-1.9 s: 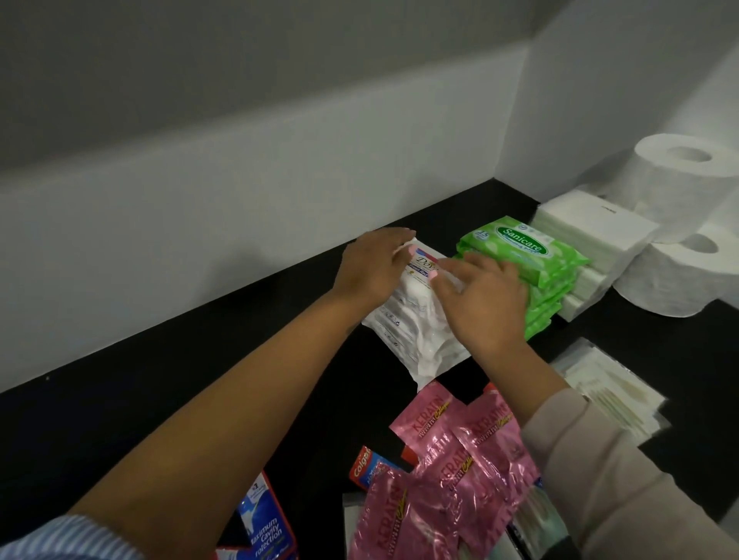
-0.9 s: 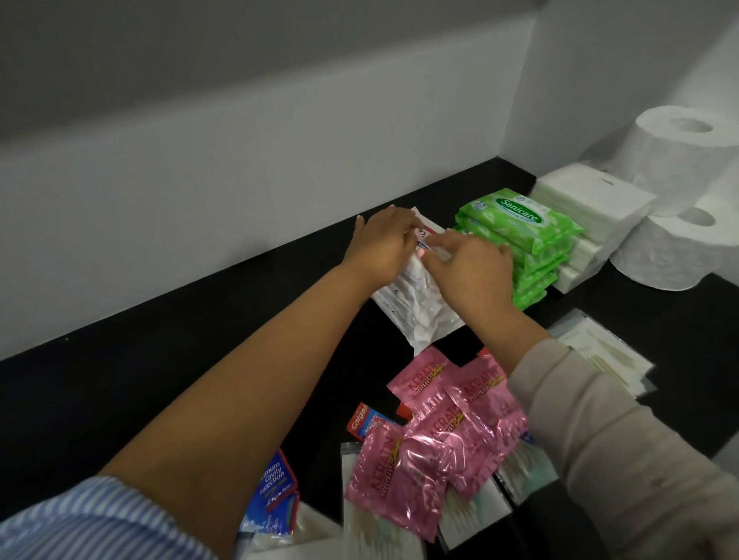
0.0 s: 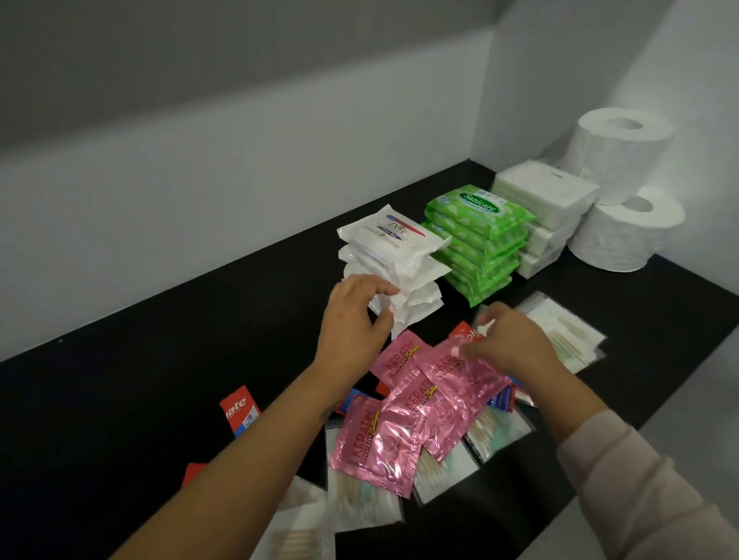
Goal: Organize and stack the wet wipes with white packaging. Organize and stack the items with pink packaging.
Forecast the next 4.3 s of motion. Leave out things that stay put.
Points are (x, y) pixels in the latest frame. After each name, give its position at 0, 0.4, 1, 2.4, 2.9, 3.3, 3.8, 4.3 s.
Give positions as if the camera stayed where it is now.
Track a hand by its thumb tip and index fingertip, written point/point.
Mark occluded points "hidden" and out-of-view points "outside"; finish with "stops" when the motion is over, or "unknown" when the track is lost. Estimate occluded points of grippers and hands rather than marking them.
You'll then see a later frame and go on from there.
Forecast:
pink foil sachet: (468, 368) (463, 373) (387, 366) (286, 341) (274, 336) hidden hidden hidden
pink foil sachet: (378, 445) (378, 445) (378, 445) (380, 451) (318, 375) (289, 330) (287, 333) (276, 347)
left hand: (389, 308)/(398, 291) (386, 336)/(396, 318) (375, 365)/(372, 349) (311, 370)/(303, 341) (306, 378)/(306, 363) (283, 327)/(278, 310) (278, 327)/(269, 302) (308, 361)/(299, 320)
right hand: (452, 352)/(478, 326) (450, 386)/(487, 352) (392, 394)/(400, 360) (399, 449)/(392, 420) (330, 384)/(344, 348) (301, 342)/(304, 295) (299, 347)/(300, 308) (299, 349)/(300, 314)

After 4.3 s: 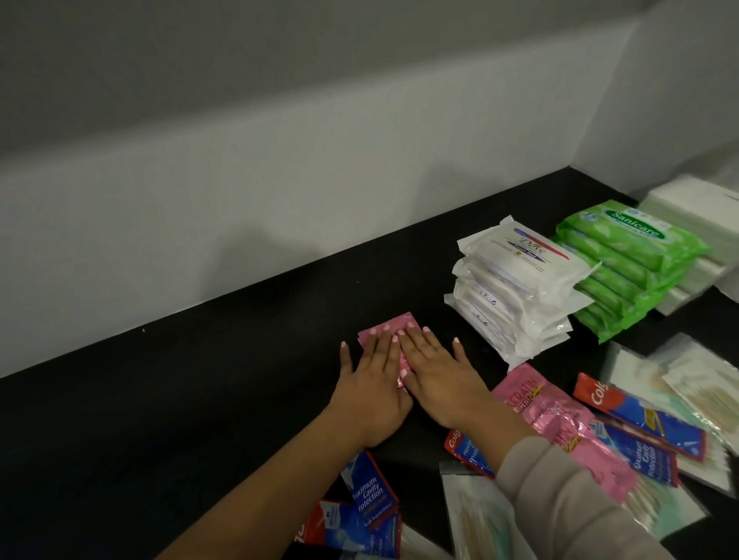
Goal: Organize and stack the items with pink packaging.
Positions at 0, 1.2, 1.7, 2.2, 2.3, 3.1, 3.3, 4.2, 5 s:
pink foil sachet: (583, 448) (575, 478) (550, 458) (408, 354) (399, 353) (393, 358) stops
pink foil sachet: (530, 395) (530, 395) (530, 395) (530, 395) (530, 395) (530, 395) (530, 395) (527, 428) (512, 435)
left hand: (411, 382)/(399, 332) (567, 514)/(518, 415) (542, 476)/(521, 449) (380, 340)/(374, 328) (372, 338)/(368, 325) (387, 369)/(387, 327) (382, 379)/(385, 329) (494, 426)/(491, 385) (492, 433)/(477, 425)
right hand: (402, 367)/(400, 327) (576, 498)/(607, 446) (573, 484)/(583, 467) (429, 354)/(424, 313) (418, 350)/(411, 313) (396, 371)/(388, 332) (399, 379)/(391, 332) (518, 459)/(565, 388) (516, 438)/(515, 411)

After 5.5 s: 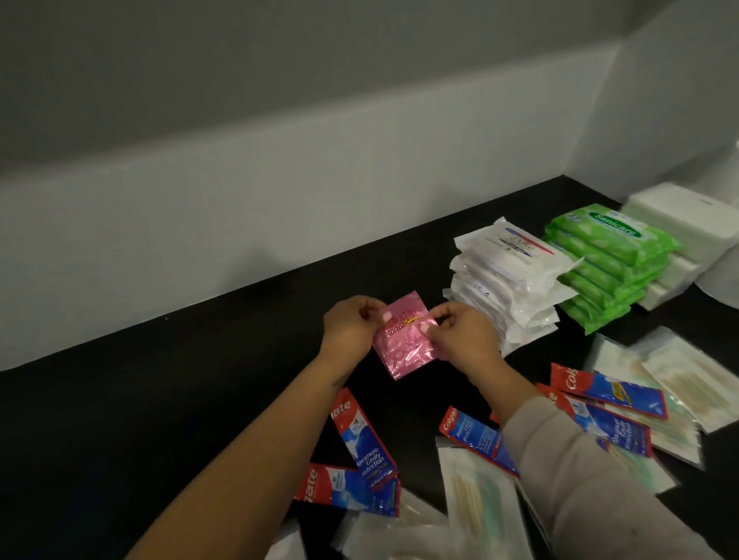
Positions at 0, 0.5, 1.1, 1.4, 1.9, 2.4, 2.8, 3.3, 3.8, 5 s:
pink foil sachet: hidden hidden hidden outside outside outside outside (256, 510) (364, 376) (396, 334)
left hand: (389, 311)/(390, 305) (385, 309)/(376, 295) (388, 334)/(388, 330) (366, 342)/(349, 335) (266, 433)/(268, 397) outside/(204, 554) outside/(184, 555) (241, 554)/(243, 495) (326, 360)/(337, 358) (382, 330)/(370, 326)
right hand: (421, 324)/(424, 317) (417, 321)/(424, 307) (406, 322)/(414, 300) (404, 327)/(423, 294) (357, 410)/(370, 374) outside/(263, 532) outside (263, 523)/(253, 516) (378, 380)/(383, 354) (402, 328)/(408, 298)

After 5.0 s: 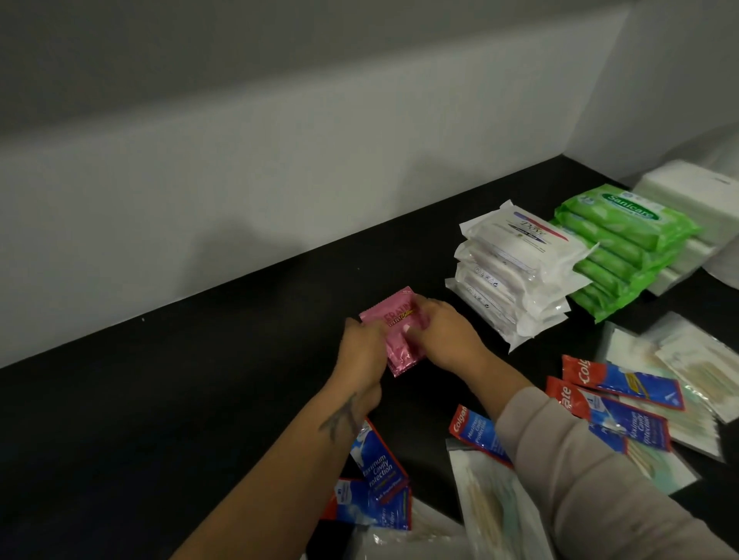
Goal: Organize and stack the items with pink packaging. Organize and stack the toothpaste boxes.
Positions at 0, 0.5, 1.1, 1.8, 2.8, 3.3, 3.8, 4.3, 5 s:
red and blue Colgate toothpaste packet: (376, 457) (376, 457) (376, 457) (371, 451) (298, 386) (289, 390) (293, 384) (280, 384) (274, 399)
red and blue Colgate toothpaste packet: (479, 433) (479, 433) (479, 433) (497, 434) (365, 389) (308, 376) (308, 343) (292, 376) (287, 392)
left hand: (384, 327)/(370, 322) (399, 334)/(391, 329) (363, 421)/(340, 371) (374, 447)/(324, 384) (306, 385)/(276, 338) (292, 375)/(274, 337) (304, 405)/(285, 348) (303, 403)/(283, 349) (289, 423)/(289, 380)
right hand: (404, 323)/(409, 290) (401, 330)/(408, 291) (467, 418)/(462, 382) (501, 439)/(505, 404) (375, 381)/(365, 366) (312, 368)/(315, 337) (316, 348)/(319, 331) (300, 388)/(302, 354) (310, 473)/(316, 444)

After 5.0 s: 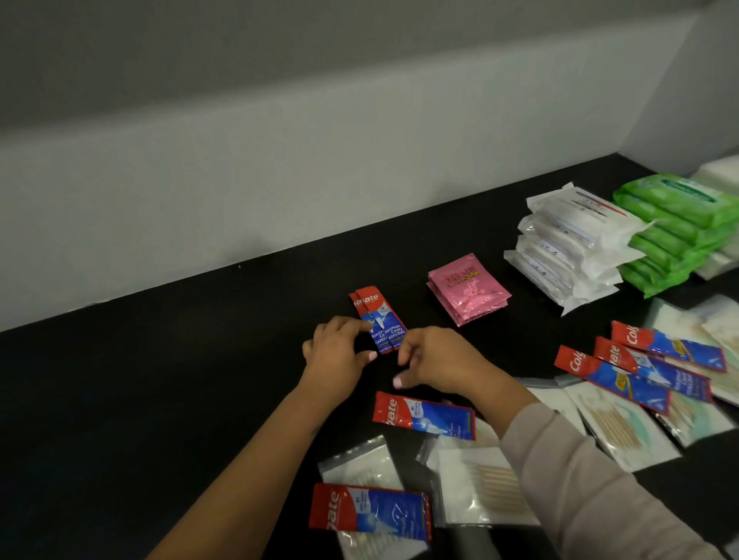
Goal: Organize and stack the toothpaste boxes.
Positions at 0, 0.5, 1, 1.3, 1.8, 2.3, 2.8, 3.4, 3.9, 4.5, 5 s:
red and blue Colgate toothpaste packet: (424, 416) (421, 404) (369, 356) (340, 341) (362, 331) stops
red and blue Colgate toothpaste packet: (612, 379) (612, 379) (612, 379) (612, 379) (612, 379) (612, 379) (612, 379) (597, 378) (603, 378) (596, 334) (431, 292)
red and blue Colgate toothpaste packet: (652, 368) (652, 368) (652, 368) (652, 368) (652, 368) (652, 368) (652, 368) (652, 368) (651, 367) (635, 340) (506, 276)
left hand: (372, 349)/(371, 316) (365, 359)/(364, 330) (353, 337)/(362, 335) (334, 321)/(321, 313) (353, 308)/(332, 300) (358, 292)/(335, 292) (506, 312)/(488, 308) (610, 368)/(545, 323) (607, 361)/(576, 352) (591, 322)/(589, 314) (407, 260)/(408, 252)
right hand: (393, 385)/(398, 364) (407, 412)/(406, 389) (354, 358)/(373, 337) (380, 339)/(375, 304) (381, 345)/(374, 306) (385, 339)/(380, 310) (531, 349)/(525, 336) (678, 351)/(669, 344) (667, 380)/(672, 351) (654, 365)/(670, 354) (509, 301)/(509, 285)

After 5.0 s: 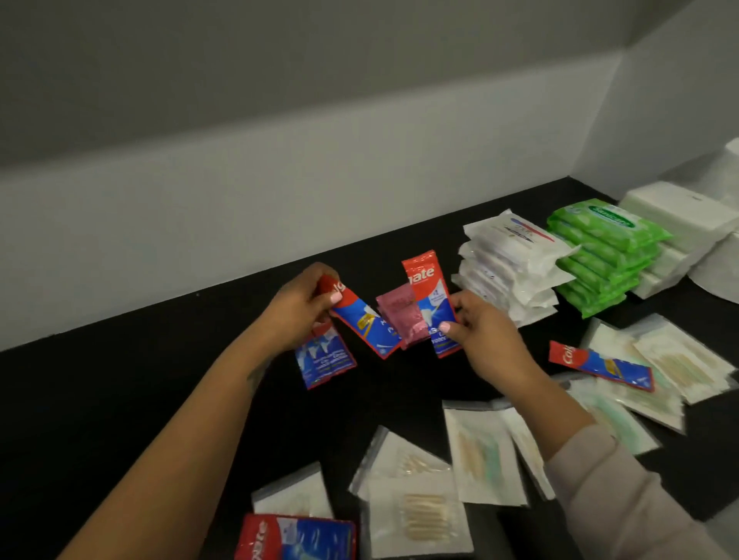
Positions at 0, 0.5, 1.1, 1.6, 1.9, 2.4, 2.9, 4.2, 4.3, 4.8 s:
red and blue Colgate toothpaste packet: (364, 319) (294, 343) (301, 354) (297, 353) (311, 341) (311, 341) (311, 341) (311, 341) hidden hidden
red and blue Colgate toothpaste packet: (433, 303) (337, 326) (320, 344) (318, 343) (328, 343) (328, 343) (328, 343) hidden hidden hidden
red and blue Colgate toothpaste packet: (602, 365) (602, 365) (602, 365) (602, 365) (602, 365) (602, 365) (617, 337) (395, 288) (371, 292) (315, 316)
left hand: (339, 289)/(340, 282) (282, 317)/(286, 309) (295, 330)/(294, 309) (291, 315)/(291, 295) (349, 297)/(346, 283) (517, 330)/(515, 309) (569, 342)/(580, 304) (391, 285)/(384, 279) (350, 285)/(350, 275) (310, 339)/(298, 309)
right hand: (436, 327)/(435, 312) (344, 325)/(345, 308) (328, 357)/(326, 321) (323, 332)/(326, 311) (376, 318)/(370, 301) (566, 347)/(558, 333) (633, 340)/(624, 324) (408, 297)/(406, 295) (380, 301)/(382, 297) (319, 310)/(326, 295)

